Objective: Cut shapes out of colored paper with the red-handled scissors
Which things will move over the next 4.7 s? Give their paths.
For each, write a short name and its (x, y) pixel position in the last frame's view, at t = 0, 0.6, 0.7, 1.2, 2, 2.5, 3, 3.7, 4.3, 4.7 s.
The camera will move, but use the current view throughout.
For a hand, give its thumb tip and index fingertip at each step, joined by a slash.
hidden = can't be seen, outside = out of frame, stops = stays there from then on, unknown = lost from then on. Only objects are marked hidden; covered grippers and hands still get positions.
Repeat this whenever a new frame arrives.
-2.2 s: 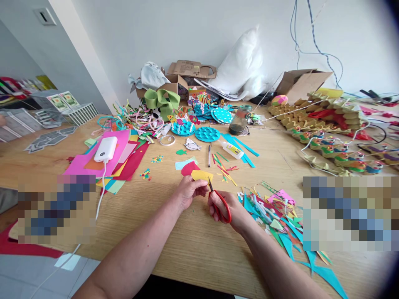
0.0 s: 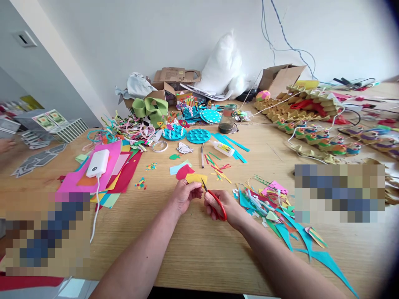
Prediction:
small yellow paper piece: (196, 179) (196, 178) (196, 178) (196, 179) (196, 179) (196, 180) (199, 189) stops

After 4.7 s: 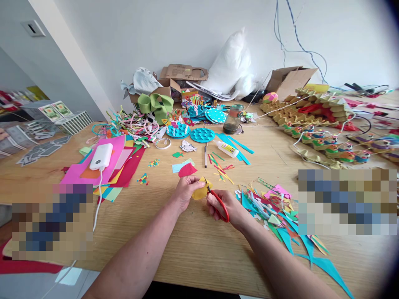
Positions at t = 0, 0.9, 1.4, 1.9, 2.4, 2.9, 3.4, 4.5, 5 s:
small yellow paper piece: (200, 189) (201, 190) (201, 190) (201, 190) (201, 190) (199, 183) (197, 174) stops

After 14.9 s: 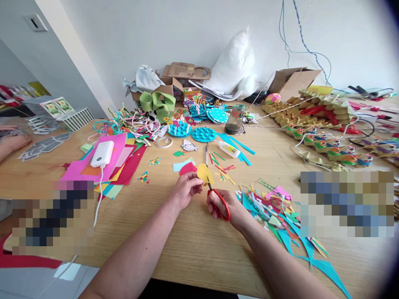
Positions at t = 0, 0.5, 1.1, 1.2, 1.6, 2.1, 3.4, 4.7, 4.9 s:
small yellow paper piece: (204, 174) (203, 177) (204, 181) stops
left hand: (204, 181)/(200, 180) (204, 178)/(201, 178) (207, 182)/(202, 181) (207, 182)/(202, 180) (208, 183)/(206, 183) stops

